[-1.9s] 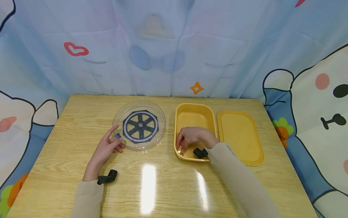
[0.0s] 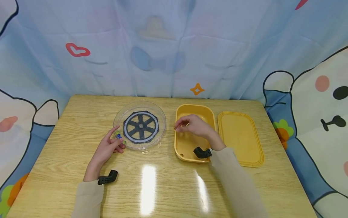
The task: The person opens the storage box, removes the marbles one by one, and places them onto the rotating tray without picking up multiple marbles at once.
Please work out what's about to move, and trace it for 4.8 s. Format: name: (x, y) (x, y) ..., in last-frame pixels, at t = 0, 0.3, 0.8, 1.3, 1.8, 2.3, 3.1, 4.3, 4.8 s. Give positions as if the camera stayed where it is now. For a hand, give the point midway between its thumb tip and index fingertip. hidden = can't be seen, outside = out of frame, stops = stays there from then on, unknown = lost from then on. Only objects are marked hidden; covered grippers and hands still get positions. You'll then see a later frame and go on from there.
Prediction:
pale yellow glass marble: (176, 130) (170, 128) (153, 131) (144, 137) (146, 135) (139, 139) (127, 144) stops
dark red glass marble: (182, 155) (182, 155) (182, 155) (182, 155) (182, 155) (182, 155) (182, 155) (181, 147) (176, 134)
right hand: (185, 129) (179, 128) (163, 131) (153, 136) (157, 133) (179, 127) (192, 151) (191, 146) (185, 134)

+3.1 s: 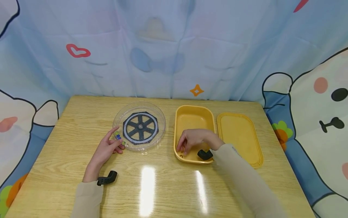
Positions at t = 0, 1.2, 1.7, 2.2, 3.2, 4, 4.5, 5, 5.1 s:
dark red glass marble: (181, 156) (181, 148) (175, 135) (160, 128) (154, 129) (129, 145) stops
right hand: (191, 152) (190, 146) (185, 134) (170, 127) (163, 128) (193, 127) (209, 143) (206, 147) (205, 144)

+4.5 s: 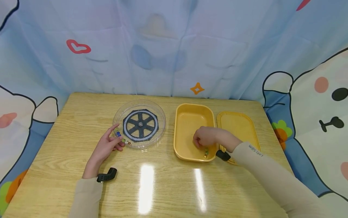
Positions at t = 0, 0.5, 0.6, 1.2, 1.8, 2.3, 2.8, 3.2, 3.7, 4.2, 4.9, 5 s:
yellow-green glass marble: (207, 153) (207, 153) (207, 153) (207, 153) (179, 131) (179, 130) (179, 132) (180, 129) (177, 121) (159, 125) (136, 143) (136, 143)
right hand: (209, 142) (207, 146) (205, 142) (194, 131) (189, 130) (189, 130) (189, 131) (190, 129) (186, 122) (169, 125) (175, 122) (178, 122)

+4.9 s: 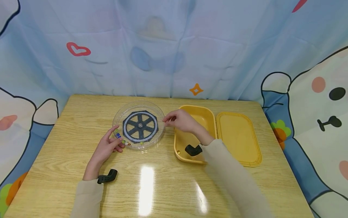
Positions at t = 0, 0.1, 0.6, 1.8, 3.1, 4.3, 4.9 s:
amber glass marble: (178, 152) (178, 152) (178, 152) (180, 152) (181, 136) (159, 126) (153, 128)
right hand: (174, 123) (177, 123) (188, 130) (189, 152) (190, 135) (168, 126) (164, 128)

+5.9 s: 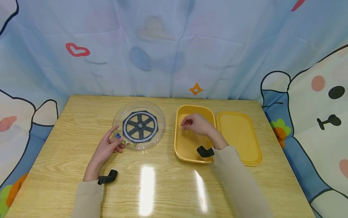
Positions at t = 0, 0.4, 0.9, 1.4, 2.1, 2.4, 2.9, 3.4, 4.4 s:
green glass marble: hidden hidden hidden hidden hidden hidden hidden (193, 138) (181, 124)
right hand: (191, 127) (195, 131) (194, 130) (200, 129) (210, 134) (211, 137) (211, 138) (202, 137) (190, 124)

